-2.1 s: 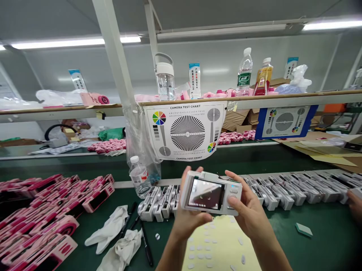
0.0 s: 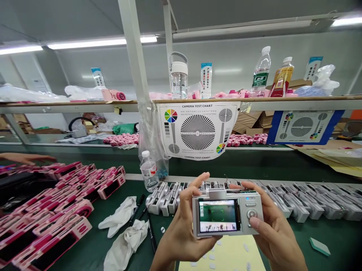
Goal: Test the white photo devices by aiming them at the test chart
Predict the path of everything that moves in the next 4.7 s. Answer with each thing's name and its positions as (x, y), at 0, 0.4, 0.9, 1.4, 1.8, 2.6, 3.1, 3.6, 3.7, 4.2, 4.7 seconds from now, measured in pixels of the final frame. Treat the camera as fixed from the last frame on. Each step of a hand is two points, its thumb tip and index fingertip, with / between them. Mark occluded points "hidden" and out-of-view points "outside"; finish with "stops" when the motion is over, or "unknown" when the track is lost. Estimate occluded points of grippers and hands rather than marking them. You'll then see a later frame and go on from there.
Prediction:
white compact camera with flip screen: (227, 214) (228, 214) (228, 214) (228, 214) (228, 214) (215, 192) (216, 194) (215, 209) (215, 206) (214, 195) (214, 187)
left hand: (218, 233)/(202, 197) (219, 232)/(204, 196) (219, 233)/(204, 197) (219, 234)/(204, 197) (218, 235)/(204, 195) (230, 220)/(228, 190) (239, 217)/(231, 193) (257, 252)/(242, 205) (253, 242)/(239, 200) (239, 218)/(230, 189) (234, 210)/(227, 185)
right hand: (251, 209)/(243, 184) (252, 209)/(244, 184) (252, 209)/(245, 184) (252, 212)/(244, 184) (252, 212)/(244, 186) (222, 209)/(222, 187) (222, 207)/(220, 190) (221, 235)/(219, 206) (221, 233)/(220, 206) (216, 215)/(215, 192) (222, 197)/(218, 186)

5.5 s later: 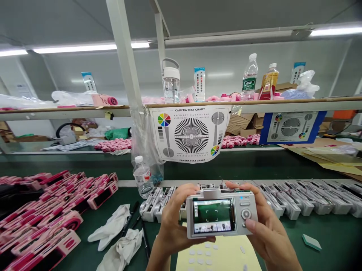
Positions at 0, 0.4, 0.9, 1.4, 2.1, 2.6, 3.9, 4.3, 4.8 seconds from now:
left hand: (216, 245)/(197, 193) (221, 247)/(201, 194) (221, 246)/(201, 193) (220, 246)/(201, 192) (221, 245)/(204, 193) (222, 244)/(205, 192) (221, 239)/(204, 192) (221, 238)/(204, 191) (223, 241)/(207, 193)
right hand: (249, 216)/(242, 187) (247, 209)/(243, 187) (246, 209)/(241, 187) (246, 209)/(240, 187) (247, 205)/(243, 190) (245, 202)/(242, 188) (245, 202)/(244, 188) (246, 202)/(244, 188) (244, 200)/(243, 188)

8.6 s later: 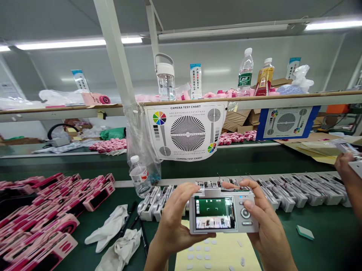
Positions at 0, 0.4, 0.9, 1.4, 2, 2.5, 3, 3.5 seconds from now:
white compact camera with flip screen: (223, 212) (223, 212) (223, 212) (223, 212) (214, 208) (212, 212) (209, 245) (221, 217)
left hand: (217, 236)/(201, 189) (216, 235)/(200, 190) (217, 236)/(200, 189) (217, 235)/(201, 189) (204, 224)/(208, 188) (203, 227)/(209, 196) (169, 195)/(192, 191) (208, 252)/(201, 189)
right hand: (243, 195)/(242, 184) (243, 196)/(242, 185) (243, 196)/(240, 183) (244, 195)/(241, 183) (225, 189)/(220, 190) (218, 192)/(213, 191) (217, 209)/(210, 214) (243, 196)/(232, 190)

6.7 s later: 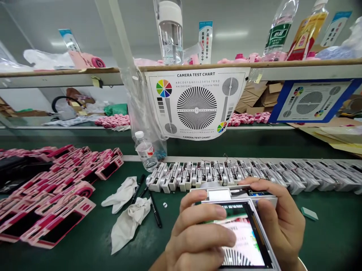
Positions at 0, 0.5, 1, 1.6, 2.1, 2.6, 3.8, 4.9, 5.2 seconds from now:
white compact camera with flip screen: (238, 227) (243, 225) (248, 209) (253, 210) (252, 211) (253, 216) (253, 220) outside outside
left hand: outside/(220, 262) outside/(234, 257) unknown
right hand: (262, 199)/(252, 190) (268, 199)/(259, 187) (279, 188)/(266, 180) (281, 203)/(259, 175) (284, 234)/(254, 171) (272, 226)/(260, 172) (269, 225)/(264, 186) unknown

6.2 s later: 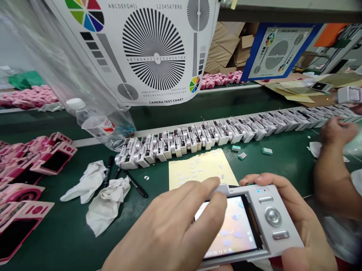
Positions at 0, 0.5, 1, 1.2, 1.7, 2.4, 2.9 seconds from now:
white compact camera with flip screen: (243, 224) (249, 220) (245, 217) (244, 213) (240, 213) (230, 197) (220, 196)
left hand: (245, 261)/(225, 197) (256, 264)/(235, 194) (239, 237)/(236, 187) (236, 230)/(238, 186) (221, 237)/(217, 209) (228, 219)/(225, 180) (209, 210)/(213, 181)
right hand: outside/(259, 187) outside/(257, 181) (306, 247)/(248, 179) (301, 245)/(246, 181) (266, 235)/(243, 182) (244, 211)/(236, 179) (238, 196)/(228, 178)

